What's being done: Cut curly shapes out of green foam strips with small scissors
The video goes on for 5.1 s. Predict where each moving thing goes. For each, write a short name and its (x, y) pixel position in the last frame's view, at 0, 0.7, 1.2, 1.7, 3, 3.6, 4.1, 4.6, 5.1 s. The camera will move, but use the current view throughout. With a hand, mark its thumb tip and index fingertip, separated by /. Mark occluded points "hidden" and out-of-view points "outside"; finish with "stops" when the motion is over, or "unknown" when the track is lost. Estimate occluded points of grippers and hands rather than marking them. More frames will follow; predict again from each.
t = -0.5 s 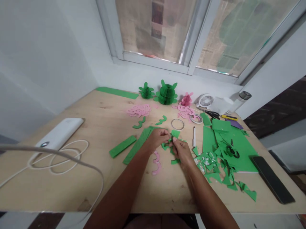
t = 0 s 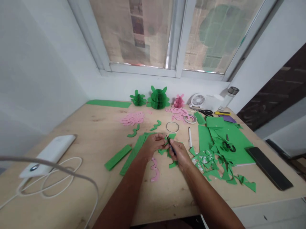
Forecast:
green foam piece with curly outline: (169, 139) (170, 136) (172, 138) (171, 138) (169, 140) (164, 136) (167, 138) (169, 135) (164, 133)
small dark scissors: (171, 145) (180, 139) (181, 139) (181, 139) (179, 139) (176, 139) (177, 140) (179, 140) (176, 138)
left hand: (170, 142)/(165, 141) (168, 139)/(164, 133) (166, 135)/(166, 136) (170, 140)/(169, 143) (171, 139)/(166, 141) (165, 135)/(160, 136) (168, 137)/(163, 138) (169, 139)/(166, 137) (163, 135)/(161, 134)
right hand: (171, 139)/(166, 148) (172, 138)/(173, 139) (173, 139)/(176, 143) (173, 139)/(176, 142) (171, 141)/(173, 143) (174, 139)/(171, 145) (170, 143)/(172, 146) (172, 140)/(174, 142) (175, 140)/(171, 143)

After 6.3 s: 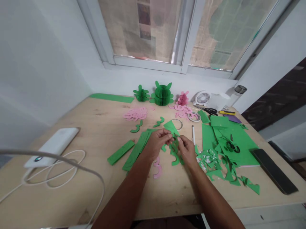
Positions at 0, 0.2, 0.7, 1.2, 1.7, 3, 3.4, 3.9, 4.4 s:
right hand: (177, 138)/(174, 144) (178, 138)/(177, 140) (179, 138)/(177, 138) (183, 137)/(180, 150) (179, 139)/(178, 150) (178, 138)/(179, 149) (179, 137)/(179, 149) (180, 136)/(177, 147) (179, 136)/(174, 144)

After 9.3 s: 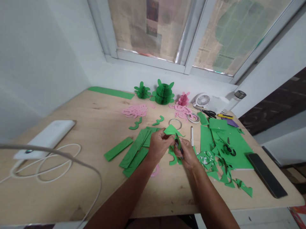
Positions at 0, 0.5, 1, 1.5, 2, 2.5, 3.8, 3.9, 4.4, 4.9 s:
left hand: (174, 137)/(172, 138) (175, 135)/(172, 136) (174, 136)/(171, 134) (174, 136)/(170, 131) (173, 136)/(170, 132) (172, 135)/(168, 130) stops

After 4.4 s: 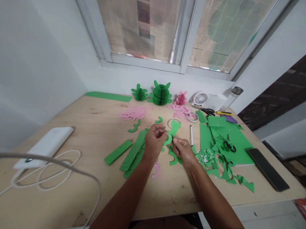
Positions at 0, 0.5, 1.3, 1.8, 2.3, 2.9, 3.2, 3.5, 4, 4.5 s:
left hand: (168, 134)/(164, 130) (168, 134)/(164, 130) (170, 134)/(168, 129) (173, 136)/(171, 133) (172, 140)/(169, 138) (172, 137)/(170, 140) (172, 136)/(170, 138) (172, 135)/(171, 137) (174, 135)/(172, 136) (175, 136)/(171, 139)
right hand: (173, 138)/(170, 147) (173, 139)/(170, 148) (175, 138)/(178, 151) (178, 136)/(173, 145) (178, 136)/(173, 146) (177, 136)/(175, 146) (178, 135)/(176, 147) (179, 136)/(175, 146) (177, 138)/(175, 147) (178, 137)/(171, 145)

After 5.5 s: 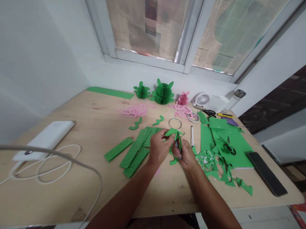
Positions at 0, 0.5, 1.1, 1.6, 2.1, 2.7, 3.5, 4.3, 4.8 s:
right hand: (179, 137)/(178, 150) (180, 137)/(178, 149) (180, 138)/(178, 149) (180, 138)/(178, 149) (180, 138)/(178, 149) (179, 138)/(178, 149) (179, 138)/(173, 146) (178, 138)/(171, 148) (177, 138)/(170, 148)

